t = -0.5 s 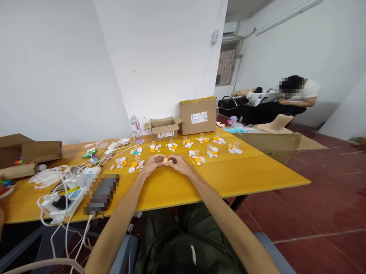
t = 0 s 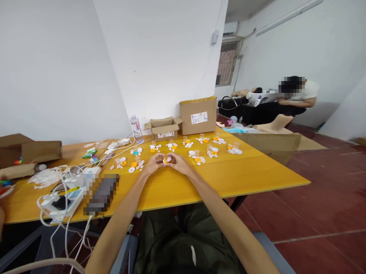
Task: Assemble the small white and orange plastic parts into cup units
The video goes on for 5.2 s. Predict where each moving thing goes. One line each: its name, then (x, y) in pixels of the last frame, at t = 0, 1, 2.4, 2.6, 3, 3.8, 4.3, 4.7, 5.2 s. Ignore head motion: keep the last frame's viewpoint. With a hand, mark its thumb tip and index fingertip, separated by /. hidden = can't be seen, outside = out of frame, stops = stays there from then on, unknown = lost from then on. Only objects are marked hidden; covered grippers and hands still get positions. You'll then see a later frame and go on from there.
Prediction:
assembled cup unit with white lid: (166, 160) (168, 158) (169, 153) (166, 154) stops
orange round plastic base: (198, 161) (198, 161) (198, 161) (198, 161) (198, 161) (198, 161) (192, 165) (187, 168) (181, 172)
clear plastic cup: (197, 153) (197, 153) (197, 153) (197, 153) (197, 153) hidden hidden hidden (178, 161)
white round plastic lid: (192, 153) (192, 153) (192, 153) (192, 153) (192, 153) (192, 153) (185, 157) (180, 160) (173, 164)
left hand: (168, 166)/(165, 158) (168, 163)/(165, 153) (163, 162)/(165, 162) (163, 162)/(167, 162) (165, 163)/(169, 160) (165, 162)/(167, 164) (167, 164)/(169, 167) (168, 164)/(169, 166) (167, 169)/(173, 163)
right hand: (164, 165)/(164, 159) (166, 163)/(163, 155) (170, 161)/(168, 151) (169, 162)/(166, 153) (169, 163)/(166, 158) (194, 150)/(198, 145) (186, 154)/(188, 152) (180, 160)/(181, 159) (171, 166)/(171, 160)

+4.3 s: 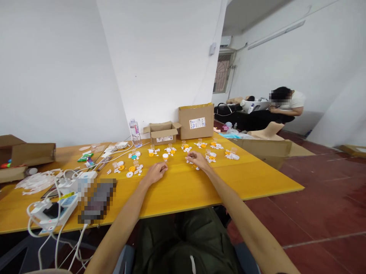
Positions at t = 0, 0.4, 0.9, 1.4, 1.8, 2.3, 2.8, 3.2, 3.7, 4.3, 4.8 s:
orange round plastic base: (191, 169) (186, 173) (180, 177) (181, 177) stops
white round plastic lid: (185, 162) (179, 165) (172, 169) stops
flat white plastic plate: hidden hidden hidden (187, 178) (187, 178) (187, 174) (187, 169) hidden hidden hidden hidden
left hand: (166, 169)/(167, 171) (167, 168)/(168, 171) (166, 174)/(171, 167) (169, 175)/(175, 172) (175, 176)/(177, 176) (170, 176)/(173, 177) (168, 179)/(176, 175) (173, 180)/(181, 176) (172, 179)/(177, 176) (169, 179)/(173, 178) (167, 178)/(175, 175)
right hand: (185, 159)/(187, 157) (179, 165)/(180, 164) (170, 171)/(170, 164) (175, 169)/(176, 167) (181, 171)/(182, 165) (184, 174)/(182, 174) (186, 170)/(184, 171) (185, 169)/(183, 170) (182, 175)/(180, 173) (187, 170)/(183, 170) (187, 169)/(184, 170)

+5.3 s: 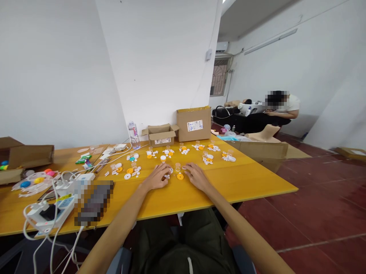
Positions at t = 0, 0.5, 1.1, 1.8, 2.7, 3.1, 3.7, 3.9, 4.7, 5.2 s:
orange round plastic base: (180, 177) (180, 177) (180, 176) (174, 181) (168, 180) (166, 175) (162, 170) stops
left hand: (165, 180)/(171, 178) (163, 179)/(169, 178) (166, 176)/(167, 177) (161, 178)/(168, 177) (169, 182)/(168, 180) (166, 176)/(167, 174) (164, 170)/(163, 169) stops
right hand: (186, 171)/(179, 169) (190, 172)/(187, 173) (182, 177)/(179, 175) (177, 185)/(171, 186) (178, 181)/(176, 184) (175, 181)/(172, 184) (178, 173)/(172, 172) (171, 174)/(166, 174) (168, 172)/(164, 174) (166, 177)/(163, 177)

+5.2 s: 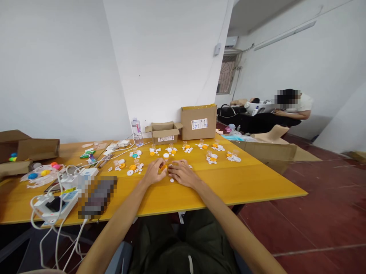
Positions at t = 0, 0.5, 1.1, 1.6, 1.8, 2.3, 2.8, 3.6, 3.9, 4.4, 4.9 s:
orange round plastic base: (163, 167) (163, 169) (168, 172) (172, 178) (171, 176) (167, 169) (167, 168) (168, 169) stops
left hand: (166, 169)/(164, 169) (166, 170)/(165, 170) (169, 173)/(168, 172) (174, 181)/(172, 178) (173, 179)/(170, 178) (168, 171)/(169, 171) (168, 170)/(169, 170) stops
right hand: (169, 174)/(166, 174) (175, 166)/(172, 169) (182, 159)/(178, 161) (181, 160)/(179, 164) (181, 159)/(179, 163) (181, 162)/(179, 164) (176, 168)/(172, 169) stops

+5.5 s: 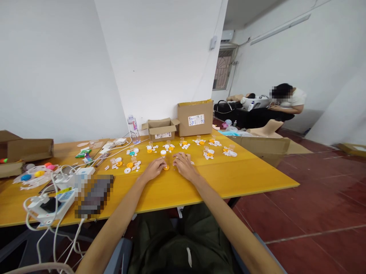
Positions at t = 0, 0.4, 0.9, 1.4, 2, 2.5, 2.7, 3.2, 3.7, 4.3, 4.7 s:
right hand: (174, 163)/(172, 166) (170, 163)/(168, 166) (172, 162)/(171, 164) (174, 162)/(173, 165) (171, 163)/(170, 165) (168, 165)/(167, 168) stops

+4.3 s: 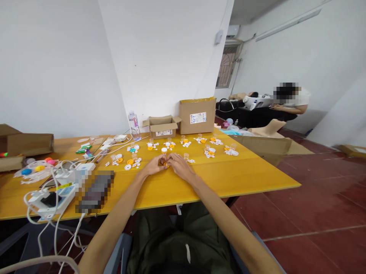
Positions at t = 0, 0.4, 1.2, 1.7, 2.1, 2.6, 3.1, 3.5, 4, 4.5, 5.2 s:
right hand: (170, 164)/(165, 166) (170, 164)/(164, 166) (169, 163)/(165, 166) (179, 159)/(176, 162) (180, 164)/(179, 167) (181, 164)/(179, 167) (176, 163)/(174, 166) (169, 163)/(168, 166) stops

